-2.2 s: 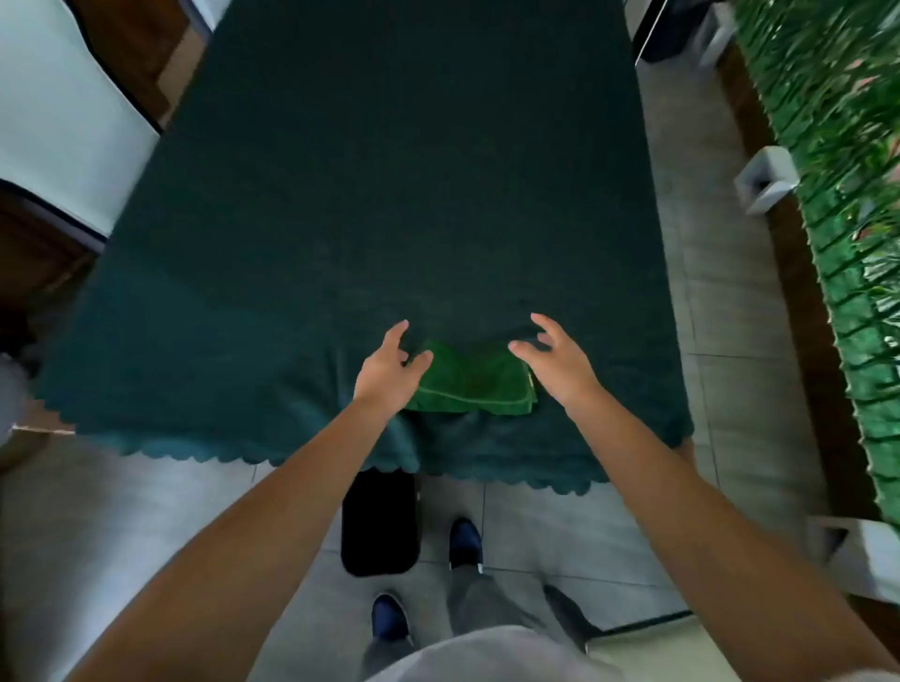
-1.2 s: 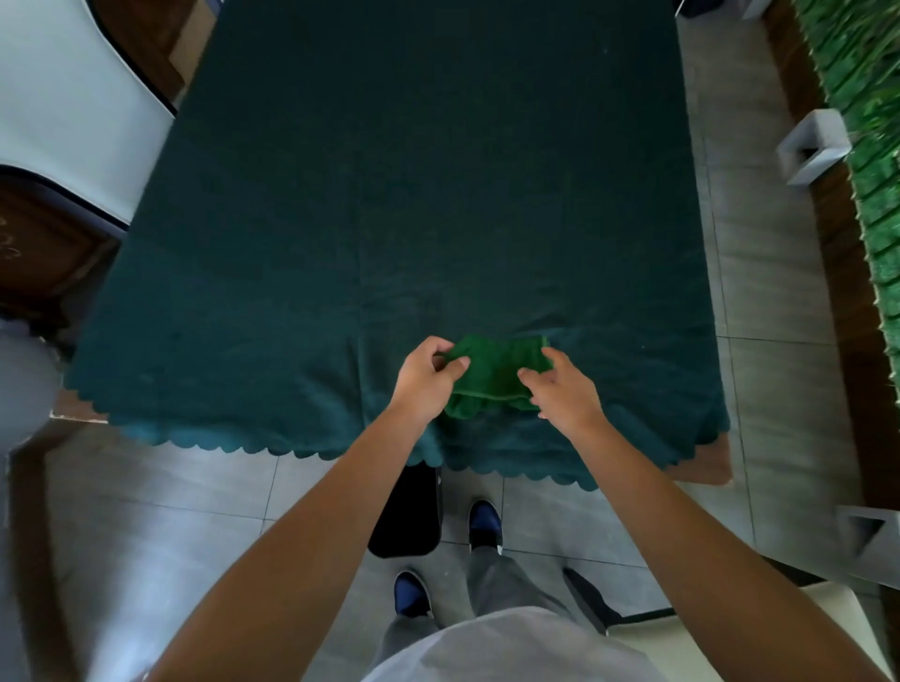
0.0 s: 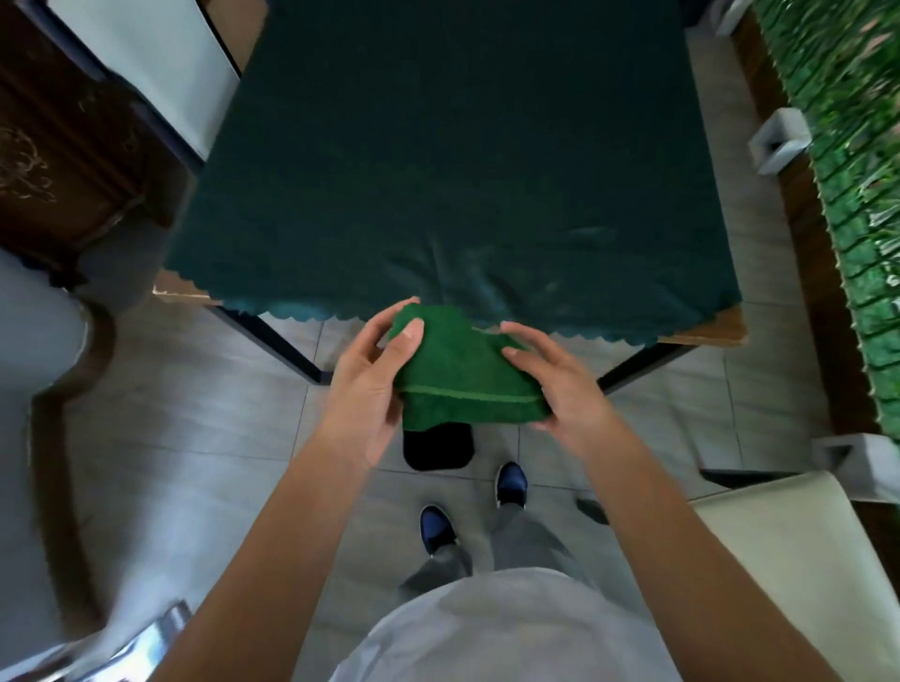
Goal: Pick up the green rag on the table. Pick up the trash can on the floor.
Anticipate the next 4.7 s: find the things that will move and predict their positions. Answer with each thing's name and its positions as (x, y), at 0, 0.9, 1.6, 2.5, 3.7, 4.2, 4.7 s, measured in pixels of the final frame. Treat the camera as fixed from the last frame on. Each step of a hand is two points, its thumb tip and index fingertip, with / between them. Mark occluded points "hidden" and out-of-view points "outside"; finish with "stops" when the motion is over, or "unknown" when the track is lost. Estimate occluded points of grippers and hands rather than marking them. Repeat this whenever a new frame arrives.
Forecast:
green rag: (464, 371) (499, 523) (479, 470) (490, 484) (495, 477) (506, 472) (493, 475)
black trash can: (437, 442) (437, 442) (437, 442) (437, 442) (440, 440) (455, 490) (457, 476)
left hand: (422, 329)/(423, 307) (462, 507)/(457, 472) (470, 456)/(473, 432) (494, 463)/(498, 446) (444, 471)/(441, 465) (441, 462)/(437, 468) (440, 451)/(444, 454)
right hand: (500, 353)/(496, 329) (532, 503)/(526, 497) (497, 457)/(494, 458) (514, 460)/(510, 446) (507, 463)/(501, 455) (518, 455)/(511, 451) (502, 463)/(499, 459)

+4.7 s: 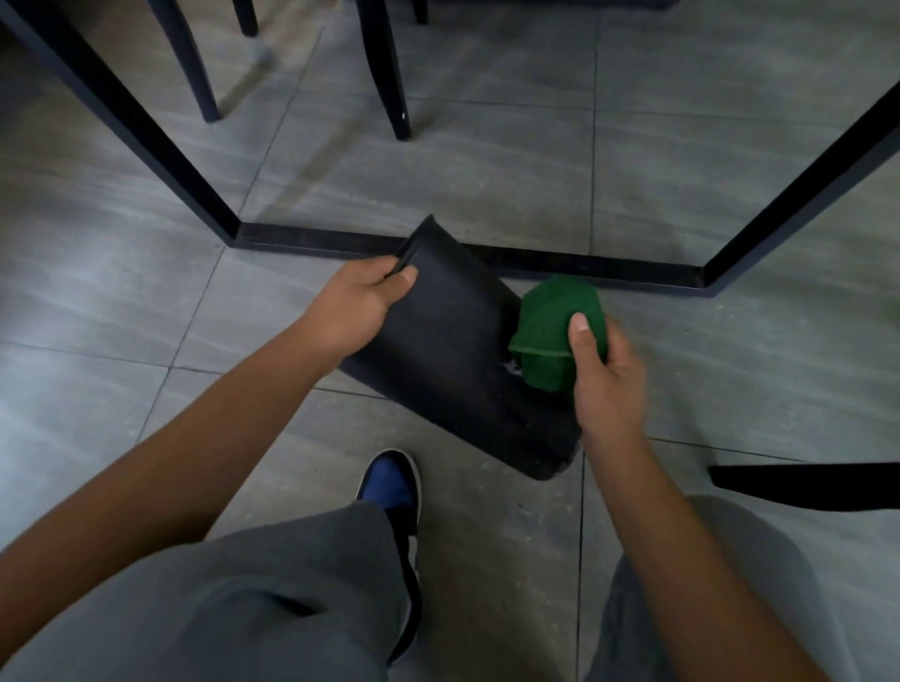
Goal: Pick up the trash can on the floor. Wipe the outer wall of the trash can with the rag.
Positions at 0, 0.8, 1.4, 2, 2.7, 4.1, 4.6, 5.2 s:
green rag: (555, 332) (556, 374) (455, 257) (461, 313) (546, 383) (466, 363) (521, 342) (565, 341)
black trash can: (457, 349) (451, 338) (457, 353) (475, 354) (459, 339) (422, 321) (428, 309) (432, 304)
left hand: (412, 266)/(426, 286) (410, 269)/(432, 279) (399, 281)/(414, 296) (394, 257)/(420, 268) (392, 262)/(406, 242) (363, 249)/(374, 223) (433, 305)/(443, 272) (426, 289)/(432, 296)
right hand: (578, 314)/(571, 304) (538, 367)/(562, 343) (457, 244)/(467, 240) (409, 320)/(434, 287) (501, 374)/(531, 351) (431, 383)/(447, 344) (507, 337)/(525, 312) (576, 330)/(588, 319)

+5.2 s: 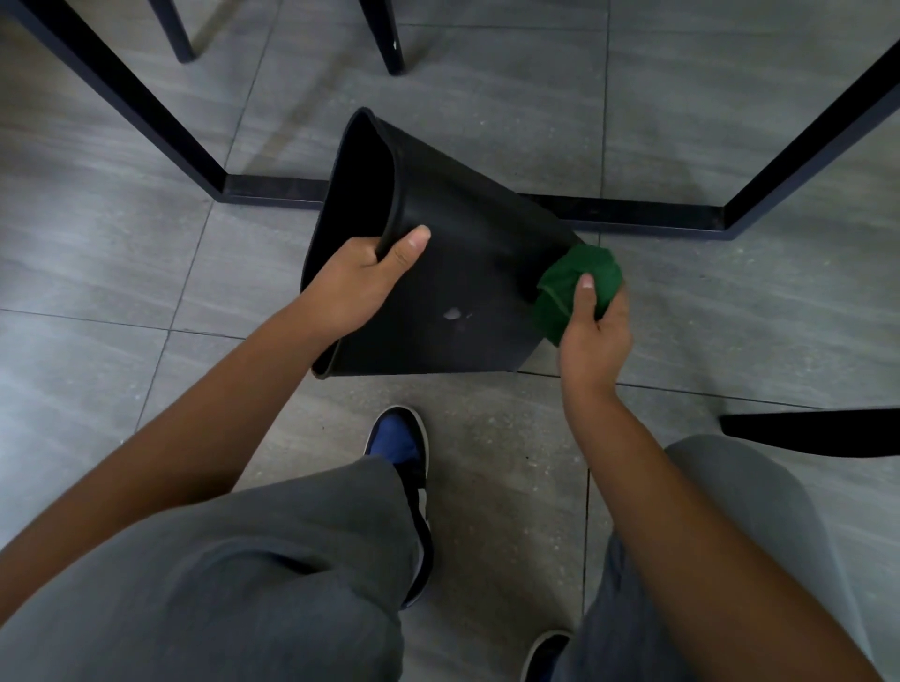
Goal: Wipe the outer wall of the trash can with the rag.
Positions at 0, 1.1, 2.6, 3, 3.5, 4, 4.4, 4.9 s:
green rag: (575, 290) (448, 230) (465, 259) (547, 300) (438, 322) (531, 281) (507, 327) (449, 251)
black trash can: (433, 256) (452, 336) (471, 333) (455, 320) (456, 307) (439, 316) (438, 307) (443, 314)
left hand: (424, 235)/(431, 244) (389, 189)/(452, 211) (390, 232)/(440, 258) (392, 241)/(414, 248) (348, 217)/(415, 244) (381, 237)/(421, 266) (374, 221)/(428, 255) (374, 227)/(424, 250)
right hand: (588, 277)/(600, 266) (417, 218)/(441, 171) (408, 245)/(438, 223) (548, 291)/(555, 304) (386, 315)/(405, 279) (516, 264)/(555, 276) (476, 313)/(504, 306) (404, 246)/(434, 226)

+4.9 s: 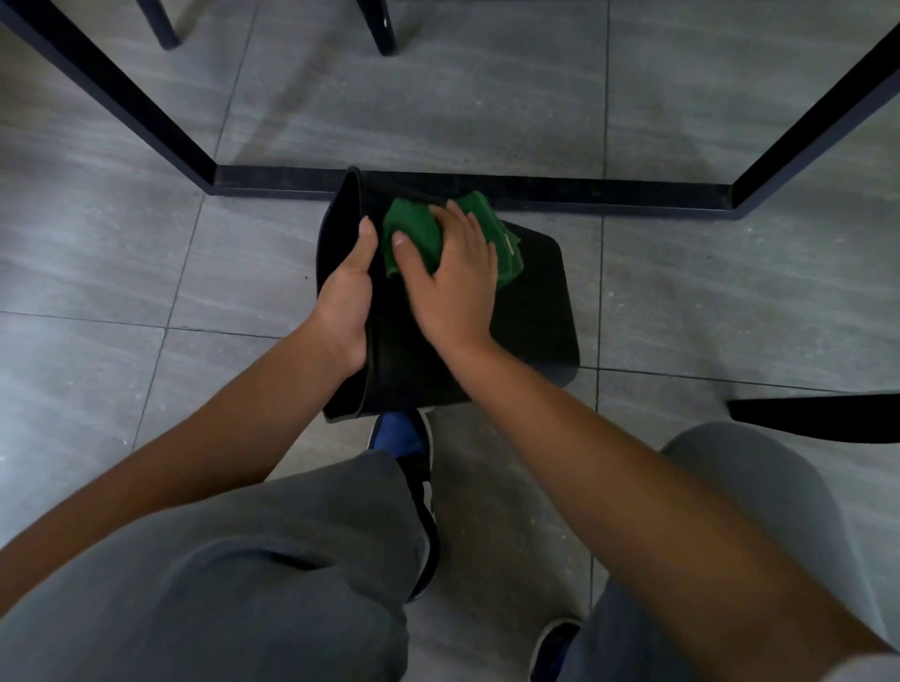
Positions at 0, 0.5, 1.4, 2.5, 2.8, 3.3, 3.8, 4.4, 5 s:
green rag: (447, 240) (538, 278) (535, 258) (586, 289) (600, 298) (650, 295) (634, 289) (657, 272) (605, 284)
black trash can: (443, 307) (437, 300) (438, 295) (440, 268) (457, 280) (508, 293) (494, 300) (497, 293) (508, 290)
left hand: (367, 218)/(421, 240) (384, 221)/(416, 251) (410, 233)/(432, 228) (435, 359)/(466, 317) (493, 295)/(490, 291) (504, 209)/(530, 178) (487, 198)/(484, 245) (426, 176)/(449, 215) (462, 161)/(485, 217)
right hand: (400, 236)/(431, 214) (520, 268)/(534, 269) (512, 233)/(528, 244) (598, 258)/(592, 282) (608, 257)/(602, 278) (676, 258)/(661, 257) (638, 267)/(648, 260) (682, 247)/(672, 248) (599, 281)/(600, 256)

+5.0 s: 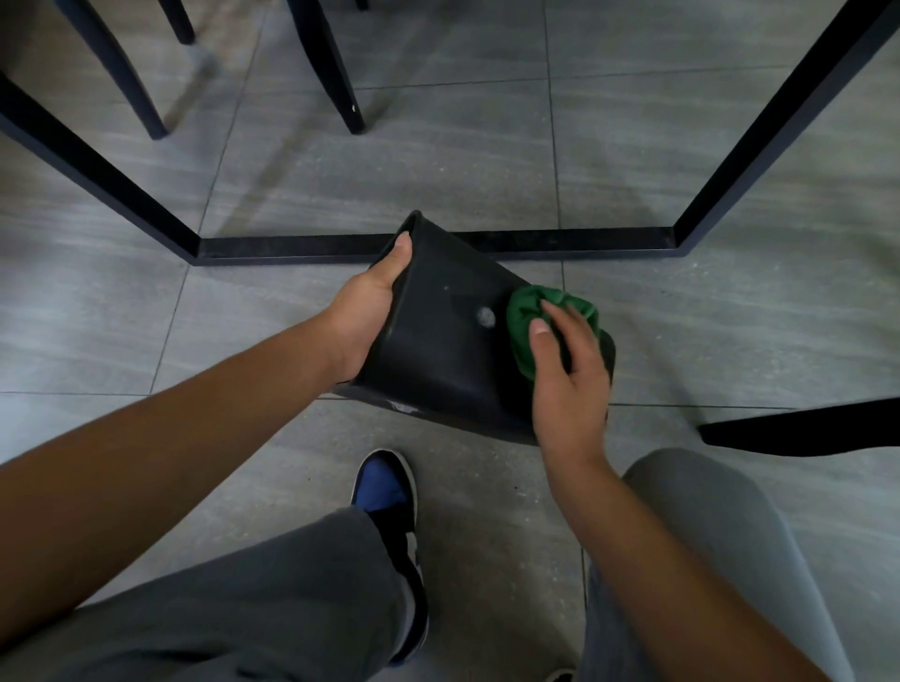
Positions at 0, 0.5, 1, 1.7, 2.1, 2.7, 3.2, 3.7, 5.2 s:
green rag: (550, 326) (433, 257) (580, 304) (425, 295) (416, 250) (497, 296) (483, 259) (602, 318) (549, 317)
black trash can: (464, 337) (477, 344) (465, 343) (466, 342) (477, 351) (477, 341) (476, 348) (466, 340) (441, 325)
left hand: (411, 230)/(439, 274) (401, 217)/(458, 263) (415, 252)/(436, 281) (351, 212)/(438, 262) (375, 235)/(440, 265) (394, 243)/(447, 282) (411, 250)/(441, 283) (407, 238)/(424, 272) (390, 233)/(405, 218)
right hand: (541, 324)/(545, 301) (420, 260)/(431, 241) (589, 289)/(592, 290) (383, 311)/(393, 288) (409, 242)/(419, 237) (473, 290)/(475, 281) (481, 243)/(489, 251) (615, 299)/(621, 306) (543, 305)/(552, 295)

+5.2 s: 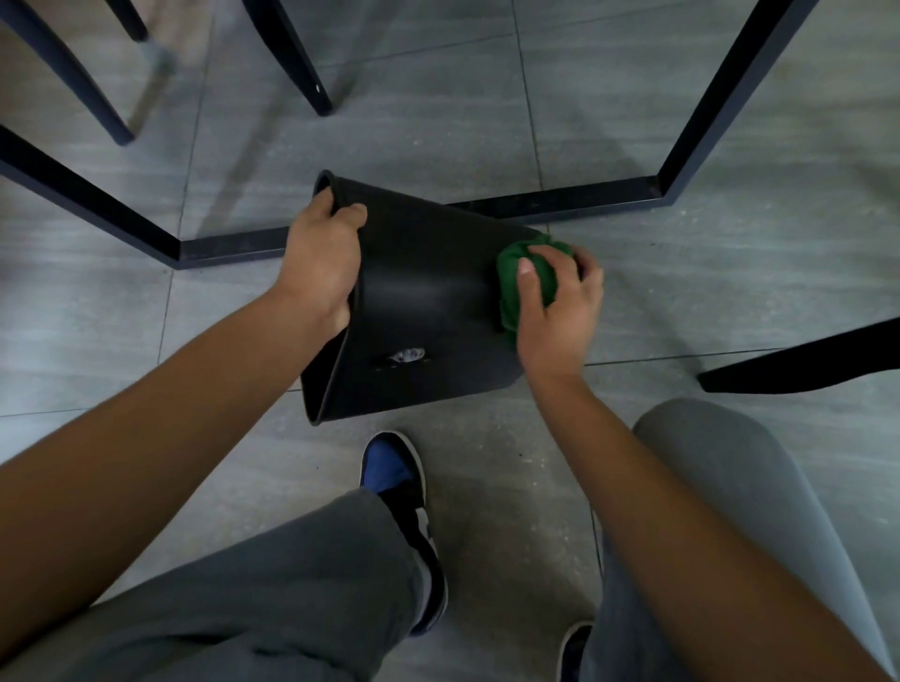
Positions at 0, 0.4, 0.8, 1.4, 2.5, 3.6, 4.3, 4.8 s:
green rag: (532, 278) (580, 273) (526, 281) (551, 283) (532, 325) (452, 274) (387, 372) (507, 288)
black trash can: (422, 298) (421, 300) (420, 320) (430, 314) (421, 384) (419, 382) (414, 358) (412, 332)
left hand: (357, 208)/(372, 191) (350, 201)/(367, 190) (368, 215)/(385, 212) (423, 267)/(443, 281) (336, 234)/(359, 285) (359, 251)/(403, 290) (325, 235)/(368, 262) (361, 255)/(376, 258)
right hand: (523, 266)/(532, 256) (592, 237)/(595, 231) (526, 241)/(524, 230) (558, 245)/(558, 233) (537, 299)/(544, 300) (451, 259)/(463, 262) (357, 394)/(360, 362) (495, 278)/(503, 276)

